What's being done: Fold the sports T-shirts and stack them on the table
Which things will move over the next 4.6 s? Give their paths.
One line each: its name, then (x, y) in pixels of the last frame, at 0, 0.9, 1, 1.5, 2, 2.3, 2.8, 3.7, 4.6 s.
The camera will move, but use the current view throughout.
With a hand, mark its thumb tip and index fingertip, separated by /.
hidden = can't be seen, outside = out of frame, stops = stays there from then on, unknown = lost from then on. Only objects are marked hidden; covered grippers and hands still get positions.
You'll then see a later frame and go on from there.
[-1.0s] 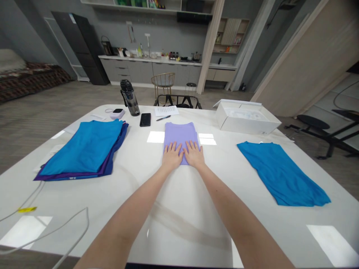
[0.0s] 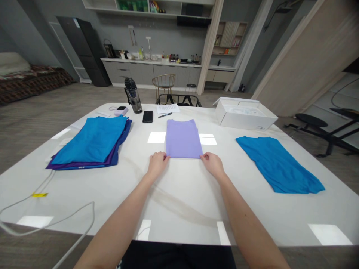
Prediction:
lavender folded T-shirt: (183, 138) (184, 141) (184, 145) (184, 167) (183, 167) (183, 167) (183, 167) (346, 173) (281, 164)
left hand: (168, 157)/(166, 160) (168, 158)/(166, 161) (167, 162)/(165, 166) (162, 194)/(159, 199) (163, 178)/(160, 166) (169, 150)/(164, 145) (173, 144)/(170, 145) (304, 142)/(303, 144) (252, 141)/(248, 139)
right hand: (202, 156)/(203, 159) (201, 160)/(202, 163) (201, 166)/(203, 169) (206, 197)/(209, 201) (207, 183)/(209, 177) (196, 151)/(200, 152) (194, 147)/(196, 147) outside (289, 151)/(290, 147)

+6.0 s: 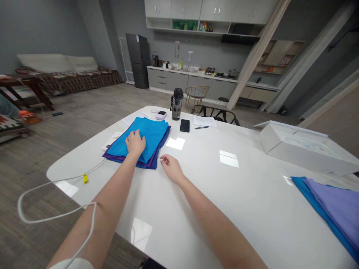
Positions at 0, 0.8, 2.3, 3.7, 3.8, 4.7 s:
blue T-shirt with white print: (140, 139) (164, 143) (238, 199) (228, 198) (229, 198) (228, 201)
left hand: (143, 137)/(140, 131) (182, 150)/(184, 151) (233, 164)/(232, 159) (247, 179)/(237, 162) (243, 173)/(234, 159) (233, 165)/(238, 154)
right hand: (162, 161)/(159, 160) (210, 173)/(207, 170) (247, 216)/(249, 220) (239, 165)/(243, 170) (239, 163)/(238, 166) (235, 160)/(237, 165)

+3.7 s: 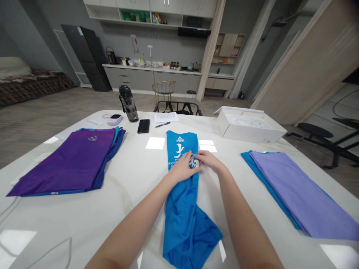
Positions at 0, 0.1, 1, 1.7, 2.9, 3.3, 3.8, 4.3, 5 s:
blue T-shirt with white print: (183, 194) (183, 194) (179, 199) (182, 195) (181, 196) (180, 197) (179, 193) (179, 191) (191, 182)
left hand: (201, 168)/(193, 152) (197, 163)/(190, 151) (186, 158)/(190, 145) (177, 144)/(180, 141) (148, 139)/(147, 140) (161, 147)/(160, 146) (157, 147)/(161, 142) (167, 157)/(162, 146) (168, 159)/(156, 146)
right hand: (193, 156)/(197, 160) (191, 155)/(191, 158) (186, 153)/(190, 157) (189, 149)/(189, 146) (185, 156)/(189, 149) (190, 156)/(190, 156) (203, 152)/(201, 149) (165, 155)/(170, 153) (249, 155)/(249, 159)

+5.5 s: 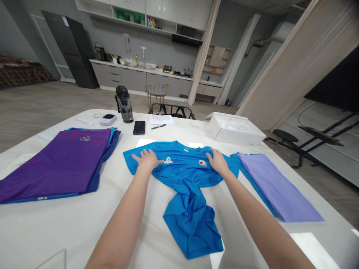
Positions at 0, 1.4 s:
blue T-shirt with white print: (188, 184) (189, 173)
left hand: (164, 160)/(151, 149) (178, 152)/(176, 145)

